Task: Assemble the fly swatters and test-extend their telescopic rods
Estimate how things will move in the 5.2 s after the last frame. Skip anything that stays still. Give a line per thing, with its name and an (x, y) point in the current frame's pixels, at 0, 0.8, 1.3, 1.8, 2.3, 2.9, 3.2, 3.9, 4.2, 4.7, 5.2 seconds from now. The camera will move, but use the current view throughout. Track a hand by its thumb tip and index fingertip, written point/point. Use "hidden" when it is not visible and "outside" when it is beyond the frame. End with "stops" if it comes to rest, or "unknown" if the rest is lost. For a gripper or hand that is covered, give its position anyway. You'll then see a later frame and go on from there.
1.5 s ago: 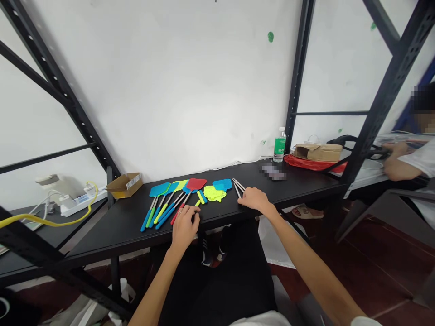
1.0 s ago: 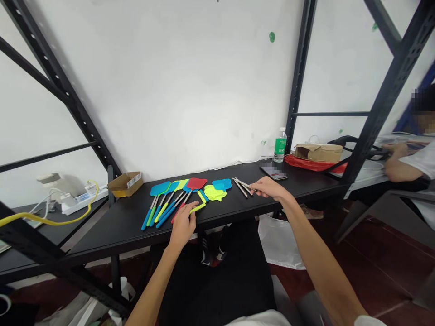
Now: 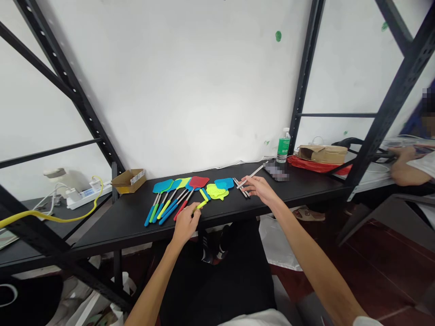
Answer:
metal telescopic rod: (251, 176) (235, 187) (229, 191) (229, 192) (229, 191) (229, 191) (228, 192) (223, 196) (220, 192) (222, 194) (217, 201)
right hand: (245, 176)/(242, 181) (234, 181)/(229, 189) (228, 189)/(227, 191) (227, 188)/(226, 191) (228, 187)/(227, 191) (228, 187)/(226, 191) (228, 188)/(225, 192) (218, 198)/(214, 199) (228, 189)/(226, 187) (231, 190)/(229, 191) (225, 196)/(225, 199)

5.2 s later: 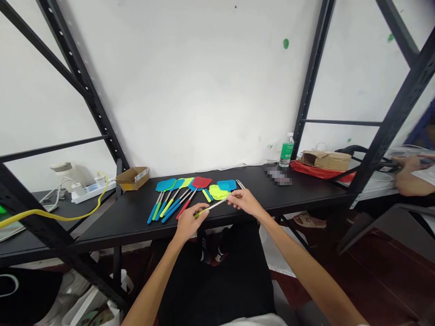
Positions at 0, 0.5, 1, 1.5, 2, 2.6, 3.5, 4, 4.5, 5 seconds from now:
yellow-green handle grip: (201, 212) (185, 207) hidden hidden hidden hidden hidden hidden hidden (197, 214)
metal telescopic rod: (220, 202) (196, 191) (206, 202) (208, 200) (209, 201) (210, 200) (213, 202) (213, 204) stops
yellow-green swatter head: (220, 194) (220, 194) (218, 197) (220, 195) (232, 193) (228, 193) (237, 195) stops
left hand: (208, 211)/(209, 208) (191, 204)/(193, 202) (200, 208)/(200, 210) (200, 208)/(200, 210) (201, 208)/(200, 210) (201, 208)/(201, 209) (204, 211)/(203, 210) stops
right hand: (228, 197)/(228, 200) (226, 199)/(225, 194) (219, 200)/(217, 196) (222, 189)/(220, 188) (240, 187)/(238, 184) (237, 195)/(238, 197) (240, 187)/(239, 188) stops

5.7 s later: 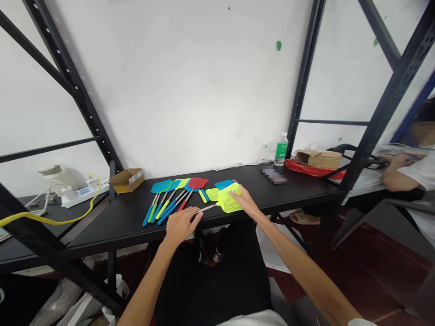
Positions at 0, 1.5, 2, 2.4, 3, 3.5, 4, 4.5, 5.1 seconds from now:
yellow-green handle grip: hidden (193, 214) (180, 207) (134, 209) (140, 214) (138, 218) stops
metal telescopic rod: (208, 207) (207, 207) (195, 199) (140, 191) (147, 201) stops
yellow-green swatter head: (230, 198) (228, 198) (221, 189) (148, 171) (155, 187) stops
yellow-green handle grip: (203, 197) (203, 197) (203, 197) (203, 197) (203, 197) (203, 197) (201, 198) (201, 203) (202, 208)
metal telescopic rod: hidden hidden hidden hidden hidden (238, 186) (239, 188) (242, 185) (247, 180)
left hand: (201, 213)/(201, 213) (200, 213)/(200, 213) (183, 208)/(187, 203) (136, 209)/(142, 201) (143, 212)/(146, 208) (205, 213)/(207, 202) (208, 215)/(208, 202) (206, 212)/(207, 210) (201, 210)/(205, 205)
right hand: (231, 193)/(230, 189) (230, 194)/(229, 189) (235, 188)/(234, 185) (234, 190)/(232, 187) (234, 190)/(231, 189) (243, 192)/(243, 193) (243, 197)/(245, 199) unknown

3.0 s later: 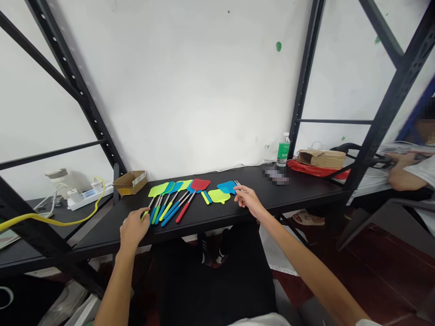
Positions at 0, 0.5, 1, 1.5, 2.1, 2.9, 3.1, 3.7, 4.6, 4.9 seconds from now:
yellow-green handle grip: (205, 197) (205, 197) (203, 199) (204, 204) (204, 209) (207, 209) (206, 209) (206, 209) (198, 207) (197, 206)
metal telescopic rod: hidden (240, 187) (241, 189) (244, 186) (249, 181) (235, 195) (233, 196) (232, 196) (197, 178) (191, 178)
left hand: (147, 214)/(149, 210) (208, 214)/(210, 203) (211, 216)/(211, 203) (209, 213)/(210, 211) (204, 211)/(208, 206) (205, 211)/(210, 208) (206, 211)/(210, 207) (205, 211)/(210, 207) (200, 207)/(202, 203) (199, 206)/(200, 202)
right hand: (237, 191)/(234, 190) (246, 193)/(246, 194) (245, 198)/(247, 200) unknown

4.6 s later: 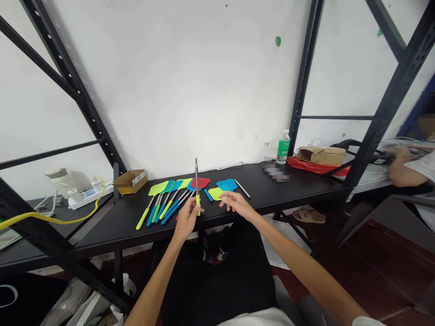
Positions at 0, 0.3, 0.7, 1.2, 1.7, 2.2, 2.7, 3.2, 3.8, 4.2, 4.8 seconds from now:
yellow-green handle grip: (198, 205) (196, 204) (196, 204) (197, 204) (197, 204) (203, 206) (205, 210) (205, 210) (202, 212) (200, 208) hidden
metal telescopic rod: (196, 177) (190, 176) (189, 177) (192, 177) (194, 177) (218, 187) (224, 193) (224, 195) (221, 198) (214, 194) (214, 194)
left hand: (200, 205)/(202, 201) (198, 204)/(199, 200) (198, 203)/(199, 199) (199, 204)/(199, 198) (200, 205)/(199, 199) (203, 209)/(204, 206) (205, 213)/(207, 211) (207, 213)/(209, 212) (207, 210)/(208, 212) (205, 206)/(208, 204) (205, 206)/(208, 208)
right hand: (223, 198)/(219, 199) (222, 199)/(219, 200) (222, 199)/(220, 201) (223, 199)/(219, 201) (222, 199)/(219, 201) (228, 192)/(223, 191) (233, 187)/(230, 187) (229, 192)/(230, 194) (227, 195)/(227, 196) (247, 189)/(248, 188) (225, 205)/(224, 197)

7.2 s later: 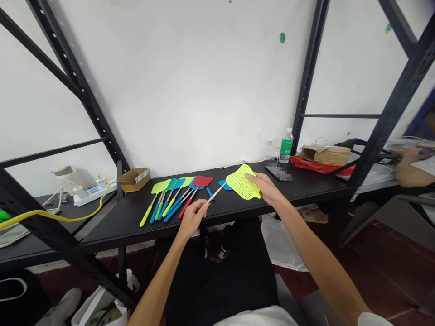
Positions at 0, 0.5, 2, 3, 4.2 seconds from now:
right hand: (246, 175)/(242, 180) (246, 180)/(250, 164) (250, 178)/(250, 171) (251, 180)/(246, 173) (247, 186)/(243, 181)

